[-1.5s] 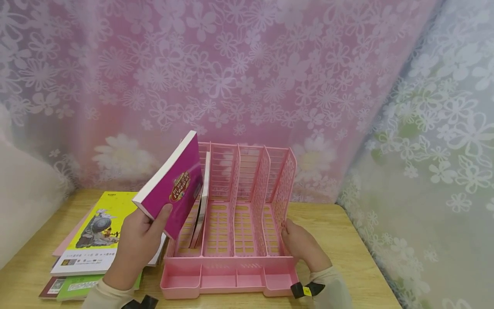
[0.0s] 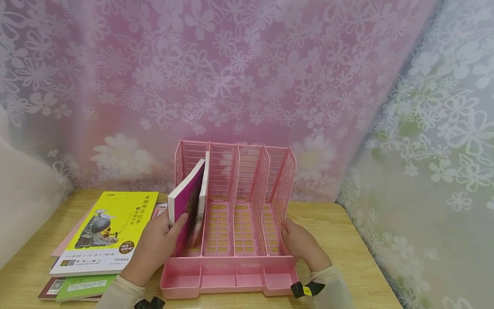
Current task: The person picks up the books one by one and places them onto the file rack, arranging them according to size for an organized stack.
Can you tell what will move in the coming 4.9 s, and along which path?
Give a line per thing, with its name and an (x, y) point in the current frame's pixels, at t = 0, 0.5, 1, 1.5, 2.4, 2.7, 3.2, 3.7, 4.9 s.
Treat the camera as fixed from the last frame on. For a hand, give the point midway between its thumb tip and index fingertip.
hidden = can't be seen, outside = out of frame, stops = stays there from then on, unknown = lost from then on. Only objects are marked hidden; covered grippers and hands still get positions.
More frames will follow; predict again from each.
left hand: (191, 210) (193, 218) (191, 232) (203, 218) (188, 220) (186, 218) (189, 211) (189, 211) (200, 213)

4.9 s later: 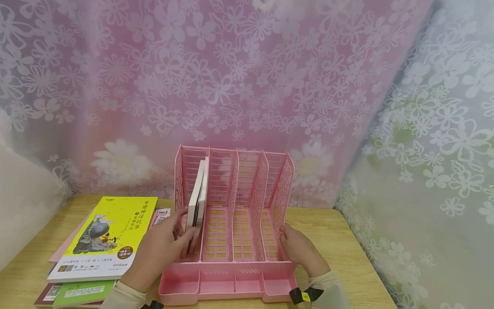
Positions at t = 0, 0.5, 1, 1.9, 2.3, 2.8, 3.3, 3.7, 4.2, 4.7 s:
left hand: (200, 218) (202, 214) (207, 217) (190, 215) (180, 213) (156, 227) (143, 241) (147, 242) (144, 244) (143, 244)
right hand: (282, 227) (282, 228) (282, 228) (282, 228) (283, 227) (288, 231) (293, 234) stops

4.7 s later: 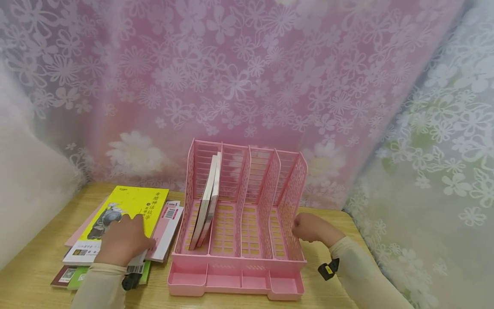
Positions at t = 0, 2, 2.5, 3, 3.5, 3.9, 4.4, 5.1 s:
yellow book: (121, 224) (122, 224) (116, 214) (133, 186) (136, 201) (141, 210) (141, 209) (132, 203)
left hand: (153, 234) (152, 227) (145, 213) (135, 188) (132, 210) (138, 217) (135, 220) (130, 209)

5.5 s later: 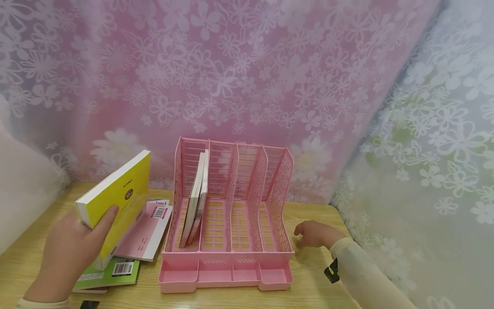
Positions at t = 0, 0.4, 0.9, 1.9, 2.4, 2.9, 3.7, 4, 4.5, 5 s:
yellow book: (118, 204) (117, 204) (122, 206) (113, 204) (112, 199) (125, 185) (165, 175) (169, 176) (182, 186) (184, 192)
left hand: (118, 209) (117, 208) (124, 207) (114, 206) (109, 199) (122, 186) (166, 174) (171, 174) (187, 177) (189, 188)
right hand: (301, 239) (293, 224) (287, 226) stops

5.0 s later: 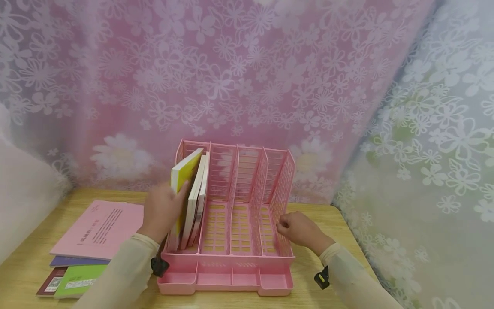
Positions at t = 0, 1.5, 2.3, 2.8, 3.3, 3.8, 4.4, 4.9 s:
yellow book: (184, 196) (192, 199) stops
left hand: (189, 192) (194, 224) (195, 226) (193, 229) (192, 229) (186, 224) (162, 233) (152, 246)

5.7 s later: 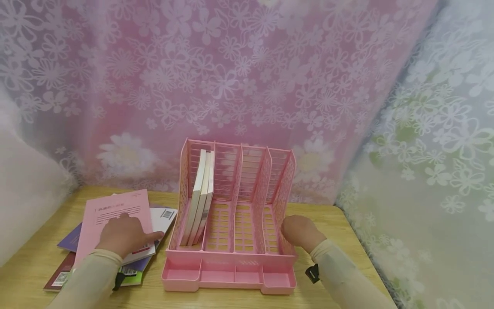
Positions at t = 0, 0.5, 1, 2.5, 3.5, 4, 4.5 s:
pink illustrated book: (115, 229) (113, 231) (114, 229) (134, 187) (120, 196) (124, 197) (123, 197)
left hand: (154, 239) (146, 250) (147, 231) (126, 199) (124, 220) (128, 218) (128, 221)
right hand: (292, 233) (293, 233) (293, 233) (291, 231) (293, 228) (290, 224) (289, 222)

